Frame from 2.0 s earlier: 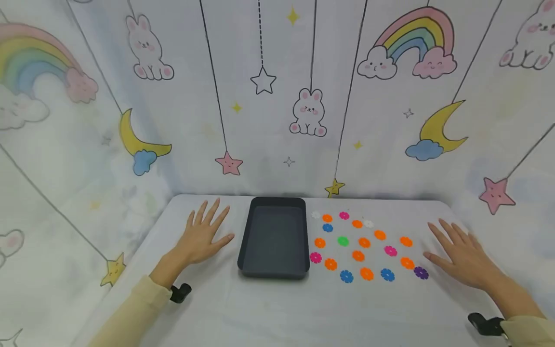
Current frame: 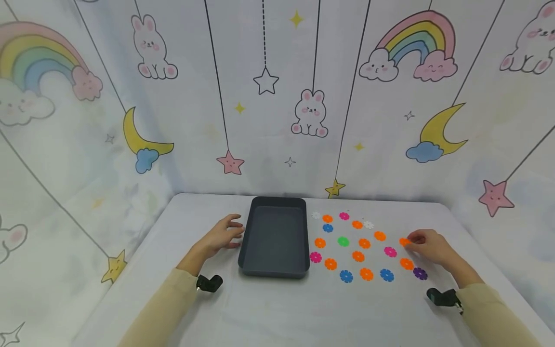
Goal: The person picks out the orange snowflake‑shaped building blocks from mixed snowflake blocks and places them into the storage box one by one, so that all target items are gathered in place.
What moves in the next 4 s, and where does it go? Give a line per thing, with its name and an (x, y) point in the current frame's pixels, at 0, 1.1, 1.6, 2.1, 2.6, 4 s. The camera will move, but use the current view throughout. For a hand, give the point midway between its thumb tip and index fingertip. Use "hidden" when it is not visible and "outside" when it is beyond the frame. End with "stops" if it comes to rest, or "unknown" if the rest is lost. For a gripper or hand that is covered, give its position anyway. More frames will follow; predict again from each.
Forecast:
orange snowflake block: (405, 242) (396, 238) (373, 236) (354, 235) (334, 237) (284, 246)
right hand: (411, 244) (403, 240) (379, 237) (360, 235) (339, 236) (290, 246)

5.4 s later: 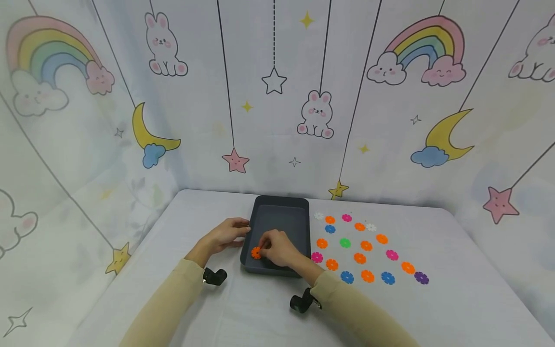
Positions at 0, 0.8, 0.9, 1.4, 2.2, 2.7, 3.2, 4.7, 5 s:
orange snowflake block: (408, 268) (408, 268) (408, 268) (408, 268) (408, 268) (408, 268) (409, 269) (390, 245) (374, 240)
right hand: (260, 252) (261, 253) (263, 252) (287, 250) (365, 244) (405, 258) (415, 266) (396, 248) (380, 241)

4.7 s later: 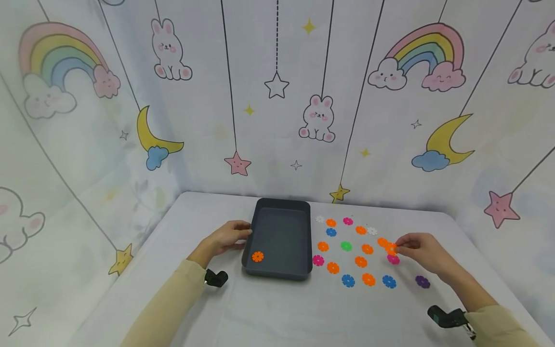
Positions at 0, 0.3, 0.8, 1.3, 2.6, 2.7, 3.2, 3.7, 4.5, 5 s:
orange snowflake block: (391, 248) (375, 242) (349, 238) (321, 236) (274, 248) stops
right hand: (397, 251) (381, 244) (355, 239) (327, 238) (279, 246) (277, 246) (274, 249) (275, 250) (315, 238) (367, 227)

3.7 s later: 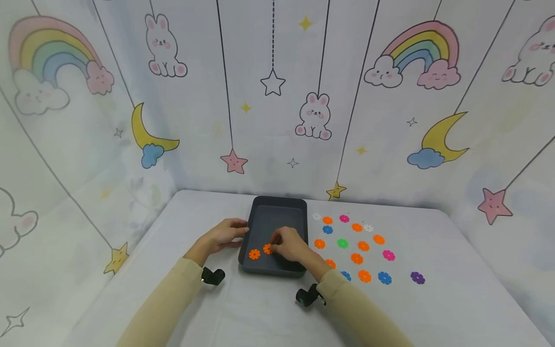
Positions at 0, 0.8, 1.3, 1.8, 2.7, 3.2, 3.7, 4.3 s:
orange snowflake block: (379, 239) (379, 239) (379, 239) (379, 239) (380, 239) (379, 236) (358, 230) (318, 234)
right hand: (272, 247) (311, 235) (363, 224) (384, 232) (387, 240) (384, 237) (363, 229) (324, 235)

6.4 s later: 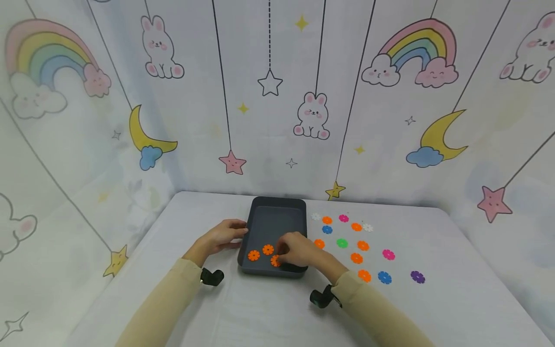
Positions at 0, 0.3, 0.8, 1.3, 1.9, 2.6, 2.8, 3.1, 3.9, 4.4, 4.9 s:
orange snowflake block: (356, 227) (356, 227) (356, 227) (356, 227) (355, 227) (357, 226) (358, 227) (357, 227) (334, 226) (312, 231) (291, 239)
right hand: (278, 257) (288, 251) (327, 240) (358, 224) (361, 228) (363, 227) (364, 227) (363, 227) (339, 226) (317, 230) (296, 238)

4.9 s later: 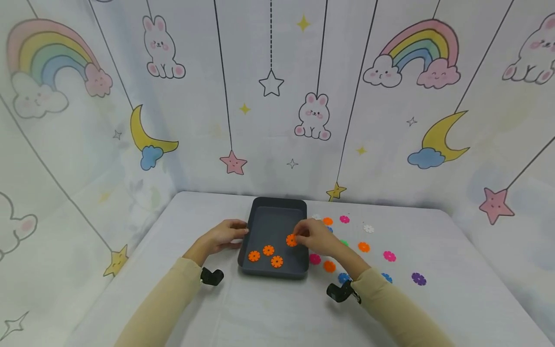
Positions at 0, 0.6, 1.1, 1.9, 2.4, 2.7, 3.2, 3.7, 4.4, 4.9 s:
orange snowflake block: (291, 240) (284, 248) stops
orange snowflake block: (363, 247) (363, 247) (363, 247) (363, 247) (363, 247) (363, 247) (363, 247) (363, 246) (363, 246) (347, 235)
right hand: (297, 239) (286, 246) (285, 247) (286, 246) (312, 236) (339, 235) (365, 244) (368, 248) (369, 247) (352, 235)

